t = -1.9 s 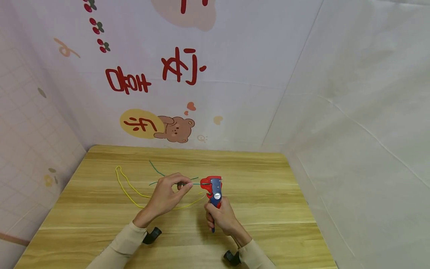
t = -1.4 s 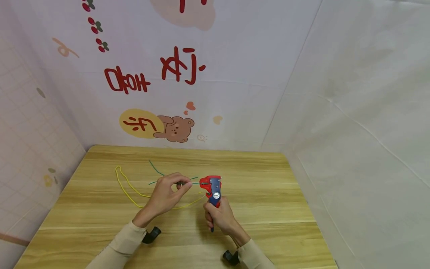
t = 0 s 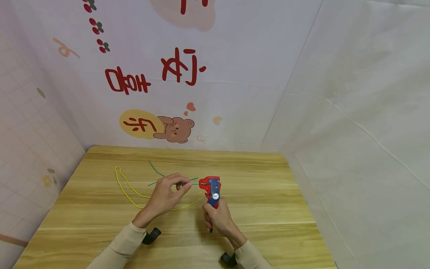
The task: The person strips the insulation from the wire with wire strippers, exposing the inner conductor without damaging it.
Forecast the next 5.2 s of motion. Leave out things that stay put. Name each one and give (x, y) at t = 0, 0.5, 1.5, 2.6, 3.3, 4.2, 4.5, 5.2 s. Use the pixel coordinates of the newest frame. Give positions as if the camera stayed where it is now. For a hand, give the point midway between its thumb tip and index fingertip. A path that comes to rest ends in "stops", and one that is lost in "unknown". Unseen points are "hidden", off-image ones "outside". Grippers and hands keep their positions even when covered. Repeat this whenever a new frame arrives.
red and blue wire stripper: (214, 198) (214, 198) (213, 196) (213, 195) (213, 195) (213, 195) (213, 195) (223, 192)
right hand: (204, 213) (203, 212) (202, 209) (203, 208) (203, 208) (203, 210) (203, 209) (212, 206)

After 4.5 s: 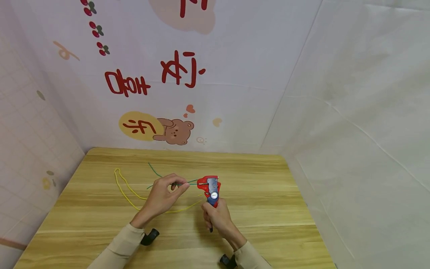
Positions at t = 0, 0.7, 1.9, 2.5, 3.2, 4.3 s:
red and blue wire stripper: (213, 197) (223, 195) (227, 195) stops
left hand: (187, 187) (184, 187) (185, 190) (184, 191) (183, 192) (182, 196)
right hand: (203, 212) (212, 208) (215, 205) stops

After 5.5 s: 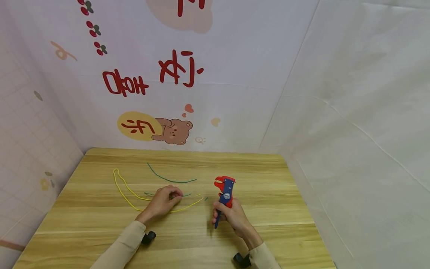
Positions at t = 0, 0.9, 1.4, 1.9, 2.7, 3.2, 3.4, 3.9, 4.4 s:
left hand: (180, 200) (179, 201) (180, 202) (179, 202) (179, 194) (177, 189) (177, 188) stops

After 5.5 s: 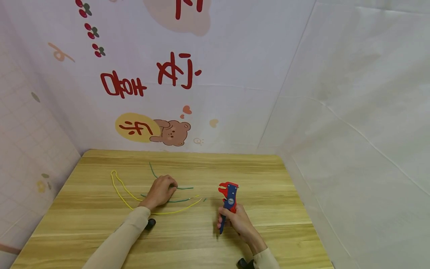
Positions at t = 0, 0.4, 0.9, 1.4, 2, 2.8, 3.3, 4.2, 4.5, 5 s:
left hand: (175, 190) (176, 190) (177, 187) (177, 184) (178, 182) stops

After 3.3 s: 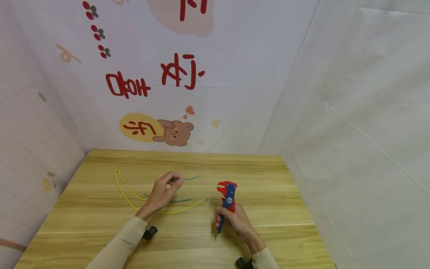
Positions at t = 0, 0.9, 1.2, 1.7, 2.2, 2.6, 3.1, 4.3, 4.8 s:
green wire: (173, 181) (175, 181) (175, 180) (176, 180) (178, 182) (179, 184) (181, 185) (186, 185) (186, 186)
left hand: (181, 182) (184, 183) (183, 183) (184, 184) (186, 187) (187, 188) (189, 189) (195, 191) (193, 191)

